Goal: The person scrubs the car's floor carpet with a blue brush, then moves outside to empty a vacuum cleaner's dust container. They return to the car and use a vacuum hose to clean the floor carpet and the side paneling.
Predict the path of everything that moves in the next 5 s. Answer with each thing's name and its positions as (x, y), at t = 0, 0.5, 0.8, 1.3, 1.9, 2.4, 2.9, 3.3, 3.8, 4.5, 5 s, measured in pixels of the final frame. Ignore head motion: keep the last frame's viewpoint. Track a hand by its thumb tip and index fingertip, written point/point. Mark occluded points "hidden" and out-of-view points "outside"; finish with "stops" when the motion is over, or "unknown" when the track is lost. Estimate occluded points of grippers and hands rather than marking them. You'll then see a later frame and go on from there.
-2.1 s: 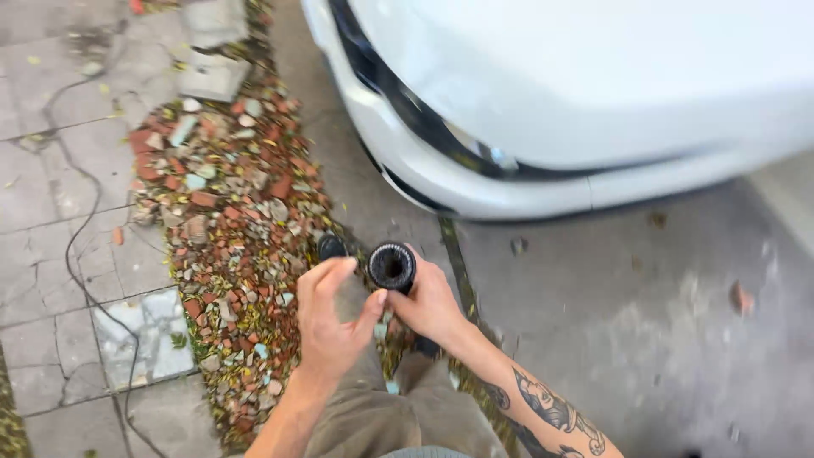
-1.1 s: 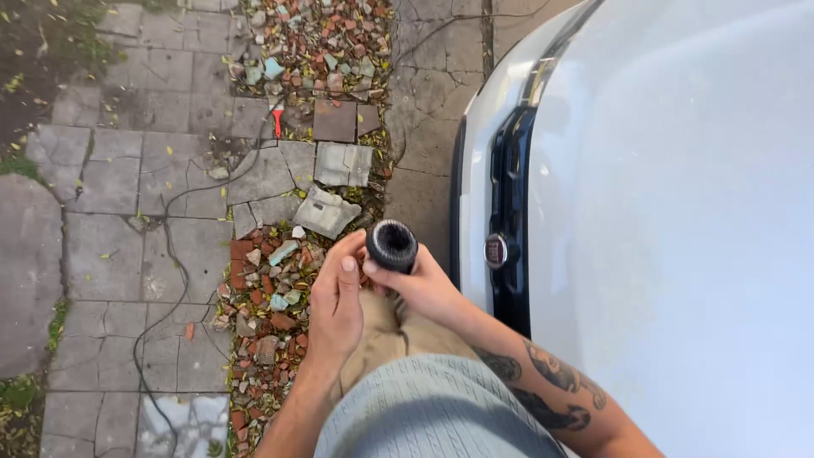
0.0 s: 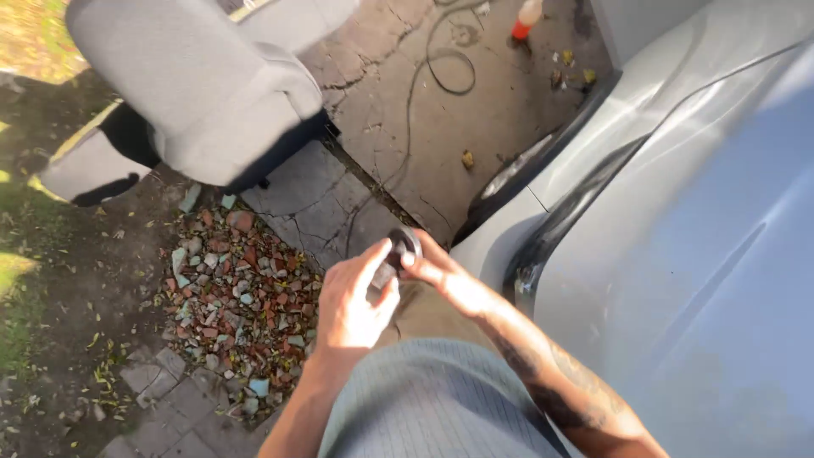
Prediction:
round black vacuum brush nozzle: (397, 254) outside outside outside outside outside outside outside outside outside outside
left hand: (390, 281)/(388, 241) outside outside outside outside outside outside outside outside outside outside
right hand: (403, 260)/(394, 234) outside outside outside outside outside outside outside outside outside outside

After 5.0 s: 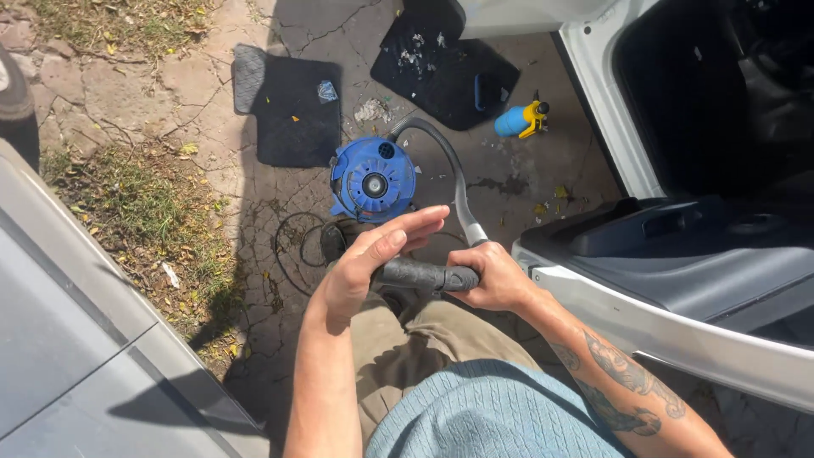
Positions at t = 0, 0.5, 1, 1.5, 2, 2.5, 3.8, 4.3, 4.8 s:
round black vacuum brush nozzle: (388, 271) (498, 49) outside outside outside hidden hidden (754, 31) outside
gray vacuum hose with black handle: (477, 271) (593, 75) outside outside outside (734, 52) (724, 44) outside outside
left hand: (405, 232)/(441, 209) outside outside (765, 48)/(795, 16) outside (632, 88)/(631, 84) (737, 133)/(736, 136) outside/(760, 43) outside
right hand: (448, 291)/(458, 281) (534, 118)/(546, 117) outside outside outside (804, 141)/(803, 131) (767, 81)/(772, 72) (755, 30)/(759, 19) outside

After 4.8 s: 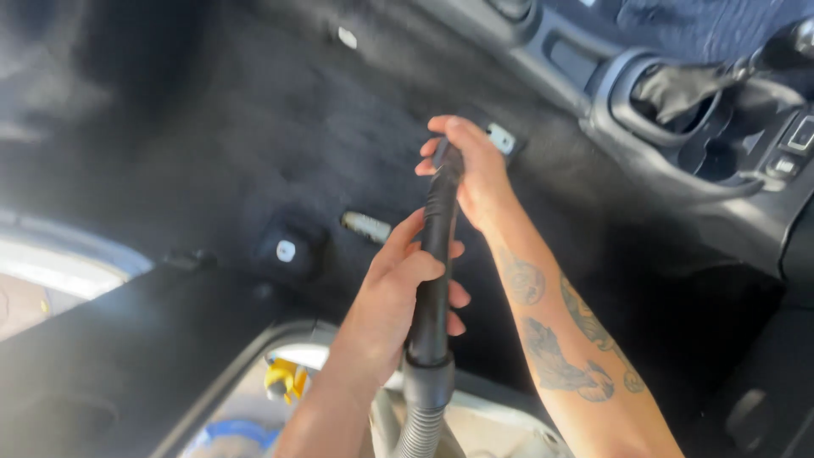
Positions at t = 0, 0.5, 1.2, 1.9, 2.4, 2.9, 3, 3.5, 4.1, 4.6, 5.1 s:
round black vacuum brush nozzle: (448, 151) (316, 130) (328, 124) (306, 98) (362, 105) (362, 93) (319, 63) (330, 65) (373, 94) (435, 129) (427, 117)
gray vacuum hose with black handle: (431, 299) (344, 207) (372, 182) (348, 150) (397, 150) (405, 142) (362, 113) (379, 107) (437, 137) (479, 165) (462, 159)
left hand: (424, 266)/(432, 213) (339, 170)/(313, 160) (375, 166)/(345, 149) (355, 136)/(329, 123) (407, 145)/(383, 132) (410, 131)/(386, 120) (381, 109)/(354, 98) (393, 102)/(368, 98) (411, 122)/(409, 123) (469, 157)/(467, 153) (450, 147)/(434, 147)
right hand: (455, 128)/(434, 125) (351, 147)/(354, 164) (368, 124)/(360, 110) (388, 96)/(363, 81) (389, 87)/(358, 66) (386, 87)/(357, 66) (383, 89)/(351, 65) (386, 86)/(357, 64) (389, 80)/(356, 64) (395, 81)/(362, 65) (388, 83)/(357, 60)

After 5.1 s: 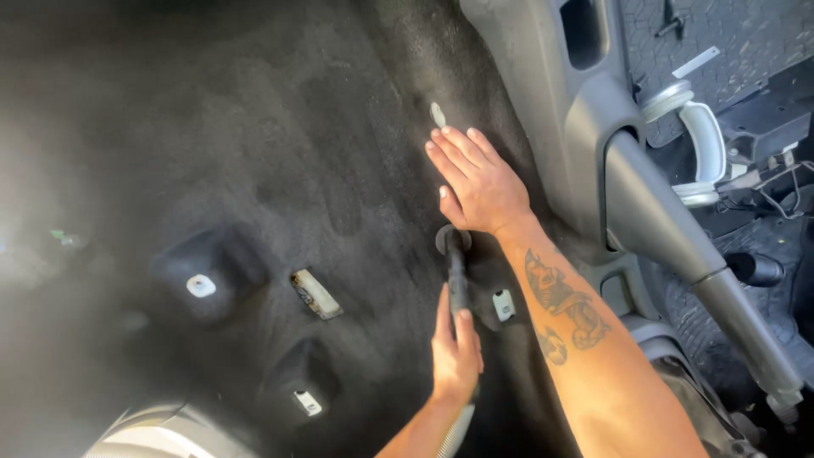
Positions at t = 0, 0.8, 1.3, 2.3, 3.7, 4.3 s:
round black vacuum brush nozzle: (454, 243) (384, 132) (390, 135) (370, 158) hidden (396, 47)
gray vacuum hose with black handle: (459, 314) (392, 223) (383, 226) (336, 241) (349, 301) (410, 170)
left hand: (458, 298)/(439, 271) (409, 220)/(380, 190) (405, 228)/(380, 189) (354, 247)/(343, 206) (360, 121)/(339, 92) (399, 141)/(378, 115)
right hand: (443, 188)/(429, 140) (441, 185)/(430, 140) (439, 181)/(428, 139) (440, 170)/(434, 140) (435, 181)/(438, 129) (439, 192)/(454, 124)

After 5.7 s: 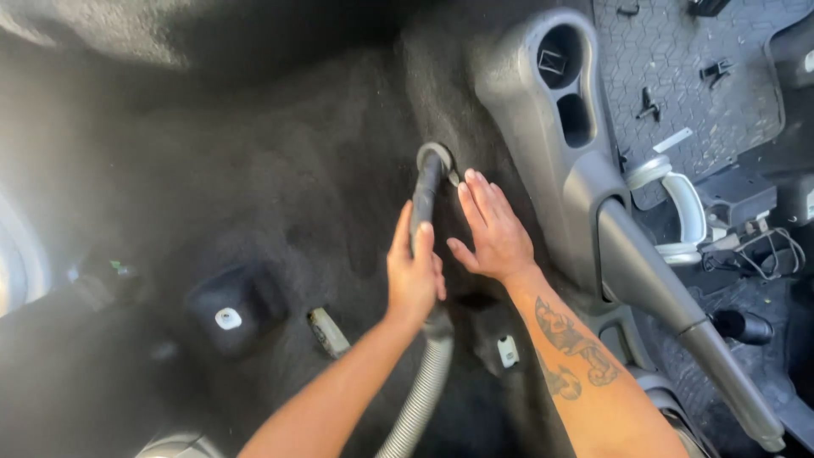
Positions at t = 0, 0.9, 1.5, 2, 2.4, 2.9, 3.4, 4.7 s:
round black vacuum brush nozzle: (434, 162) (404, 175) (351, 92) (331, 83) (321, 89) (321, 123) (344, 180) (345, 196)
gray vacuum hose with black handle: (425, 254) (407, 254) (365, 171) (356, 168) (343, 173) (346, 206) (359, 261) (360, 270)
left hand: (417, 207)/(402, 184) (420, 224)/(392, 197) (383, 153)/(349, 129) (371, 150)/(333, 126) (359, 155)/(323, 129) (360, 197)/(324, 168) (369, 230)/(339, 199) (370, 247)/(342, 217)

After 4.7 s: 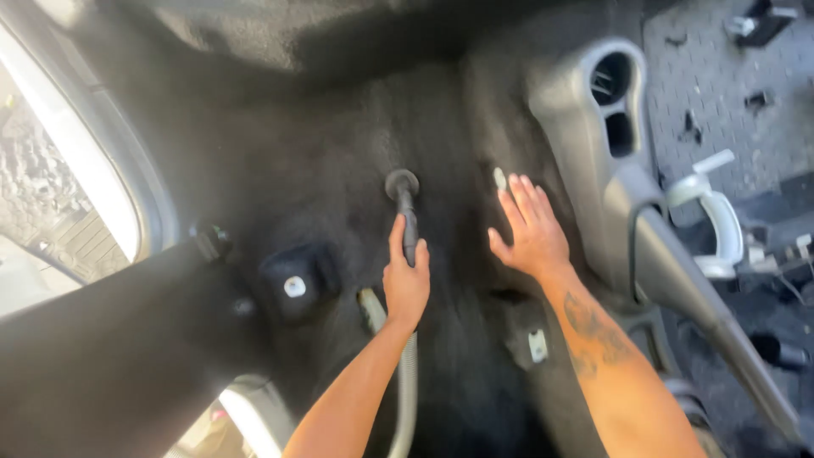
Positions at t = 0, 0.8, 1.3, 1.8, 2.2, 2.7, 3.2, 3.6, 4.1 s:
round black vacuum brush nozzle: (402, 187) (389, 103) (390, 128) (375, 203) (357, 170) (354, 204) (350, 194) (369, 208) (367, 196)
gray vacuum hose with black handle: (410, 254) (392, 179) (394, 202) (379, 274) (363, 242) (357, 274) (353, 263) (367, 277) (367, 259)
left hand: (420, 234)/(397, 206) (407, 167)/(386, 135) (411, 192)/(390, 161) (390, 246)/(366, 221) (379, 225)/(355, 198) (367, 242)/(342, 217) (366, 238)/(341, 213) (380, 253)/(359, 225) (378, 238)/(354, 217)

